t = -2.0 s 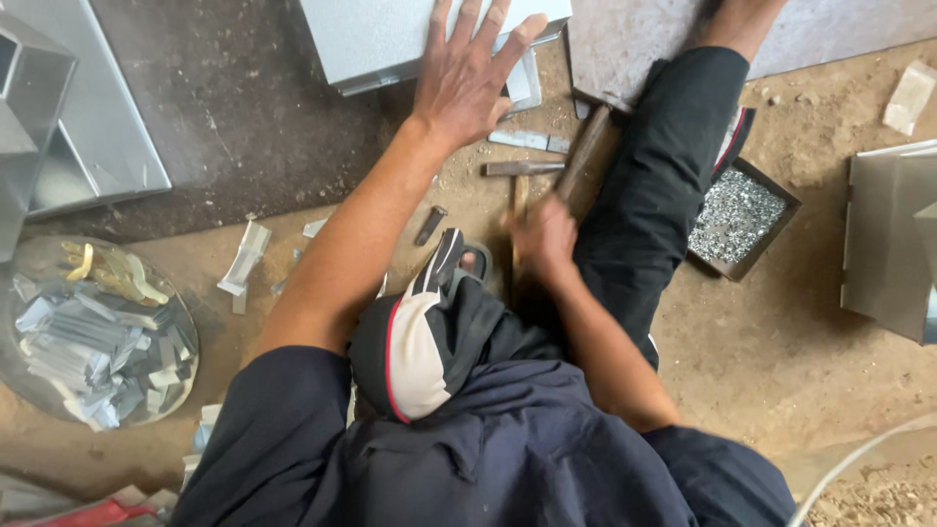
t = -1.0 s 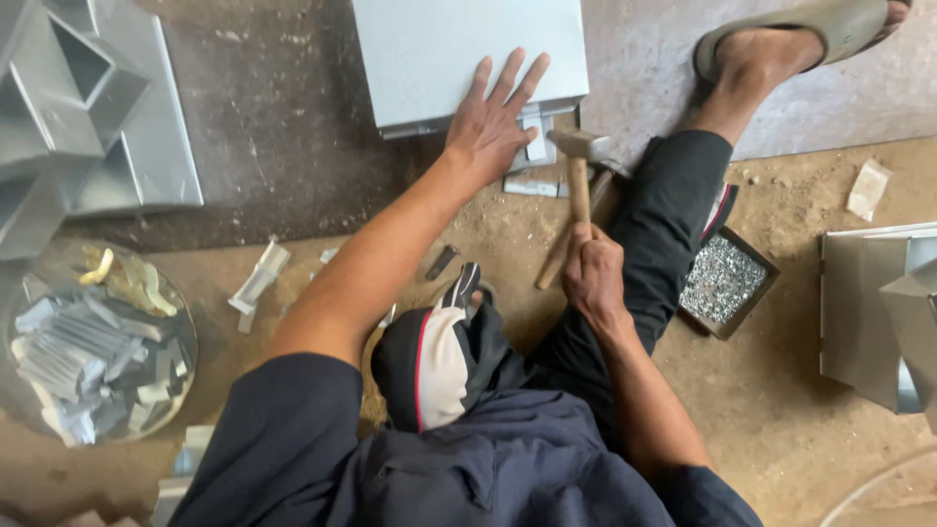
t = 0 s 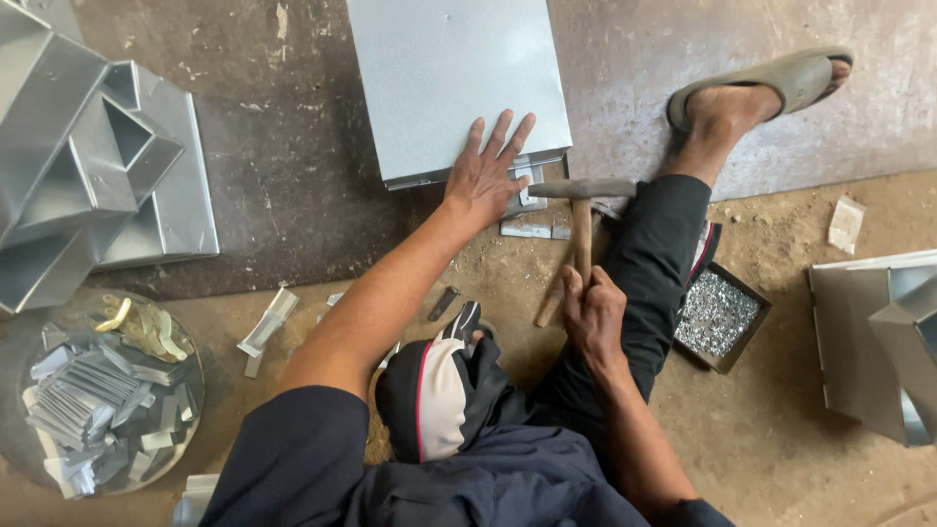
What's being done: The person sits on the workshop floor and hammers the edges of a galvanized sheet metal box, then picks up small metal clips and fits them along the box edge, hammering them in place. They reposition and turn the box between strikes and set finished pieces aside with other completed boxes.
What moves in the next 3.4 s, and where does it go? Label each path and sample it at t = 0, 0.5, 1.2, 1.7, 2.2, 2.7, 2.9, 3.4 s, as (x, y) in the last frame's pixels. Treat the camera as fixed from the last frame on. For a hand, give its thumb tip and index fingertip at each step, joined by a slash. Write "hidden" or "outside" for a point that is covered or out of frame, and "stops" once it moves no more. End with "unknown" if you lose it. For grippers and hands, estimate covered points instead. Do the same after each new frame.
hammer with light wooden handle: (583, 242) (567, 241) (579, 238) (570, 240) (544, 298) (528, 297) stops
galvanized metal box with latch: (458, 81) (462, 111) (463, 118) (467, 128) (452, 65) (454, 66) (458, 63) (492, 157)
left hand: (515, 187)/(531, 181) (508, 187)/(527, 182) (513, 192)/(523, 183) (516, 189)/(527, 180) (509, 185)/(516, 177) (388, 92)/(327, 75) (402, 115)/(393, 109) (426, 237)/(399, 182)
right hand: (570, 266)/(572, 281) (565, 259)/(566, 290) (580, 256)/(570, 285) (560, 256)/(560, 280) (556, 236)/(566, 240) (544, 135)/(553, 134) (547, 139)/(549, 143) (556, 191)/(559, 178)

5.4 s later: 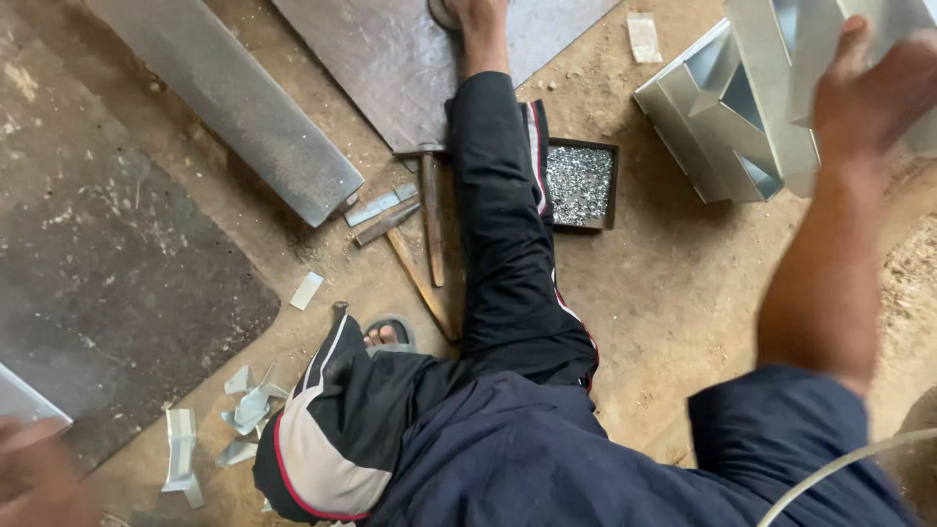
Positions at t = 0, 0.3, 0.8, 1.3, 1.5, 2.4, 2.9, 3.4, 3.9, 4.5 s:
open galvanized metal box: (857, 66) (910, 37) (352, 49) (163, 131) (169, 105) (333, 142) (310, 131) stops
flat metal strip: (381, 205) (381, 205) (381, 205) (381, 205) (381, 205) (381, 205) (365, 229) hidden hidden (297, 182)
left hand: (92, 395)/(63, 386) (216, 343)/(203, 326) (343, 260)/(295, 195) (164, 245)/(126, 216) (154, 247)/(85, 184) (221, 244)/(212, 231) (207, 242)/(193, 224) (213, 246)/(204, 236) (206, 243)/(189, 225) (194, 237)/(180, 221)
right hand: (843, 50)/(878, 34) (880, 51)/(913, 49) (421, 184)/(433, 183) (353, 183)/(357, 183) (377, 145)/(368, 163) (372, 226)/(376, 226) (364, 224)/(354, 219) (332, 217)/(340, 213) (317, 203)/(314, 195) (565, 127)/(562, 129)

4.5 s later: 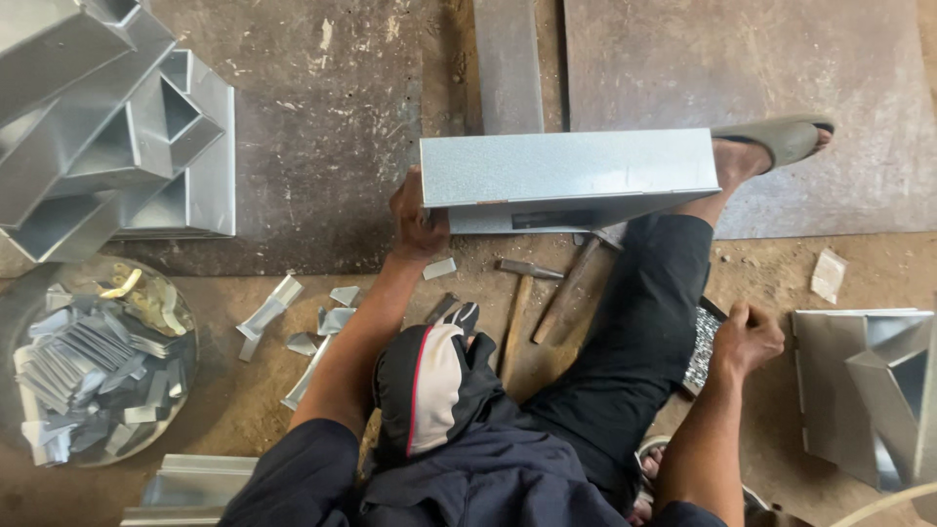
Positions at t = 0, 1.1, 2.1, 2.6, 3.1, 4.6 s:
hammer with light wooden handle: (518, 312) (518, 312) (518, 312) (518, 312) (518, 312) (552, 259)
open galvanized metal box: (568, 179) (565, 182) (553, 137) (559, 152) (523, 142) (569, 167)
left hand: (443, 192)/(441, 176) (445, 201)/(427, 173) (434, 166)/(434, 153) (436, 177)/(434, 161) (430, 134)/(430, 139) (442, 194)/(439, 175)
right hand: (735, 308)/(729, 307) (687, 304)/(689, 297) (502, 241)/(501, 238) (519, 244)/(521, 237) (516, 225)/(517, 221) (555, 282)/(560, 313)

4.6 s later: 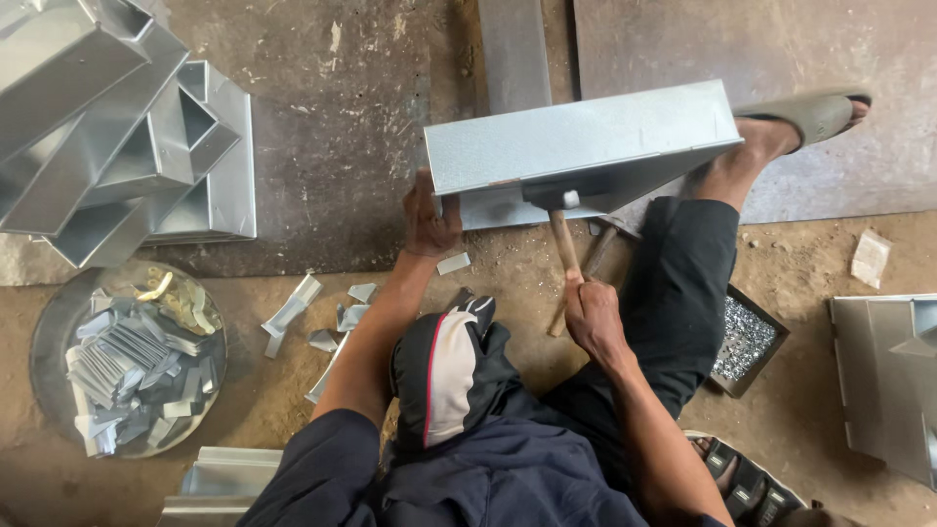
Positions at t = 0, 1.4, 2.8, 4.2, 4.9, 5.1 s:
hammer with light wooden handle: (565, 249) (555, 247) (533, 307) stops
flat metal strip: hidden hidden (541, 203) (509, 242) stops
bent sheet metal clip: (291, 306) (291, 306) (291, 306) (290, 300) (359, 259) (442, 258)
left hand: (451, 188)/(448, 170) (459, 191)/(453, 172) (456, 191)/(441, 170) (295, 328)/(273, 301) (351, 265)/(351, 247) (412, 250)/(421, 235)
right hand: (570, 272)/(576, 304) (560, 272)/(560, 292) (553, 225)/(552, 211) (578, 186)/(583, 158) stops

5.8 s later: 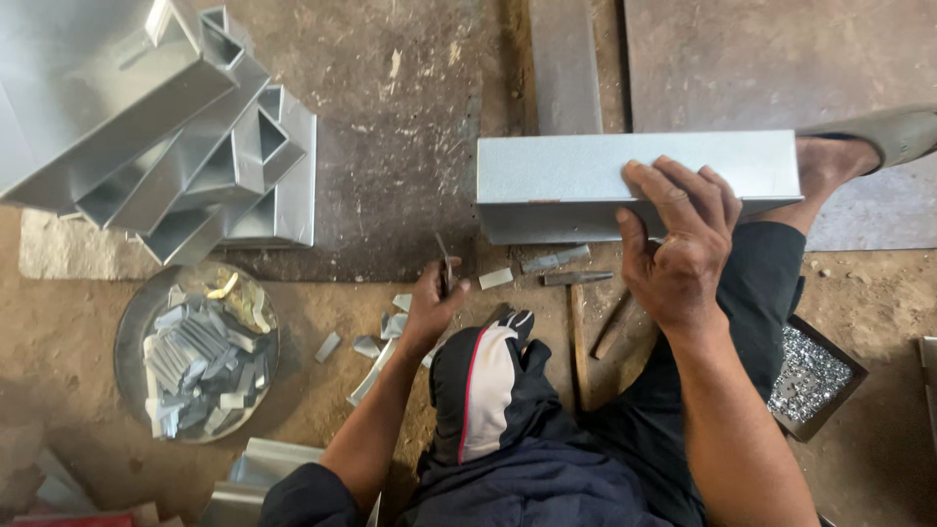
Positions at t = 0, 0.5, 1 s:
bent sheet metal clip: (445, 263) (405, 234) (412, 257)
bent sheet metal clip: (372, 373) (372, 373) (489, 286)
left hand: (464, 283)/(457, 262) (416, 265)/(389, 237) (482, 281)/(484, 268)

